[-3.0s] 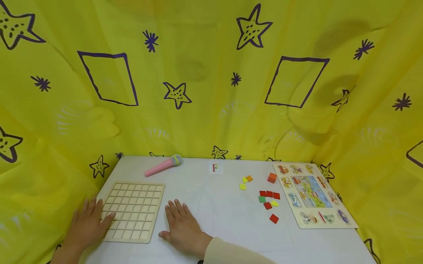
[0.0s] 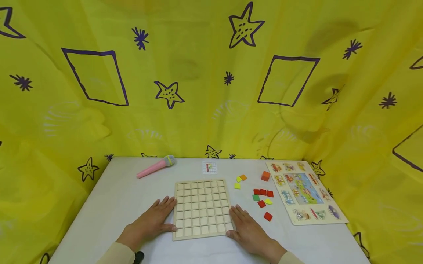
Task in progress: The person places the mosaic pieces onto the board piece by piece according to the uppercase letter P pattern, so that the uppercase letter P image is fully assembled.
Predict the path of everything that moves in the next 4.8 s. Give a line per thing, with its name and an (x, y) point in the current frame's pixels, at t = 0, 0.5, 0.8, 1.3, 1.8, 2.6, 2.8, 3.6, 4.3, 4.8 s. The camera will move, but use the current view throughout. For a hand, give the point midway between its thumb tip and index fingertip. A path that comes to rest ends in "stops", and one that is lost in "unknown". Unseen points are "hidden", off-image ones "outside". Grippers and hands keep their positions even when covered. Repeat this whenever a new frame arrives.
yellow mosaic tile: (268, 202) (268, 202) (268, 202) (268, 202) (268, 202) (266, 201) (267, 202) (266, 202) (264, 196) (248, 191)
right hand: (231, 223) (229, 226) (229, 225) (248, 203) (271, 199) (269, 204) (271, 202) (269, 204) (268, 197) (251, 193)

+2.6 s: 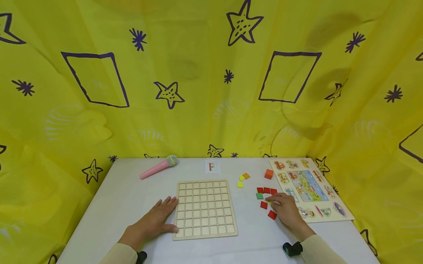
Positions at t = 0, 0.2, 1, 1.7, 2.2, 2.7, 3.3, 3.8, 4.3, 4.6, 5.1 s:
yellow mosaic tile: (269, 199) (270, 201) (269, 200) (267, 194) (251, 190) (232, 187) (214, 185) (211, 188) (211, 189) stops
right hand: (272, 203) (274, 200) (272, 202) (271, 196) (255, 191) (235, 188) (216, 187) (214, 189) stops

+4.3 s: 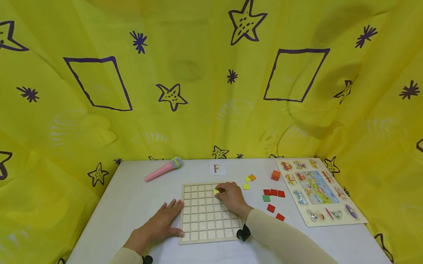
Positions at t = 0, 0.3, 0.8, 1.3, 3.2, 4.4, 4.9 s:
right hand: (218, 193) (218, 194) (218, 195) (220, 191) (254, 180) (255, 182) (252, 178)

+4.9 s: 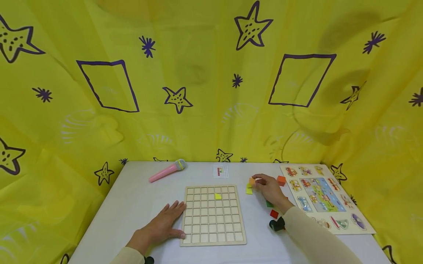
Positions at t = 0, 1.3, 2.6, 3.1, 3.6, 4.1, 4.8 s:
orange mosaic tile: (252, 181) (224, 186) (212, 191) (211, 195) stops
right hand: (256, 182) (229, 187) (217, 191) (215, 196) stops

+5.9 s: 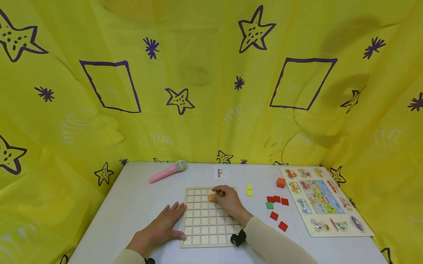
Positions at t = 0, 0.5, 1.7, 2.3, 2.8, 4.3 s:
red mosaic tile: (283, 227) (283, 227) (283, 227) (283, 227) (281, 227) (274, 214)
right hand: (215, 195) (222, 191) (272, 202) (286, 221) (287, 226) (279, 215)

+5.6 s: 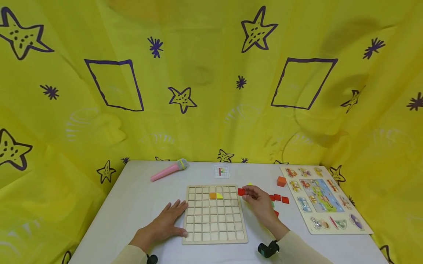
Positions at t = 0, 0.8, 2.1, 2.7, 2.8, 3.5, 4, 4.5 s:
red mosaic tile: (241, 192) (224, 187) (208, 190) (207, 195) stops
right hand: (246, 193) (228, 188) (212, 191) (210, 196) (210, 196) (209, 196) (210, 194) (212, 191)

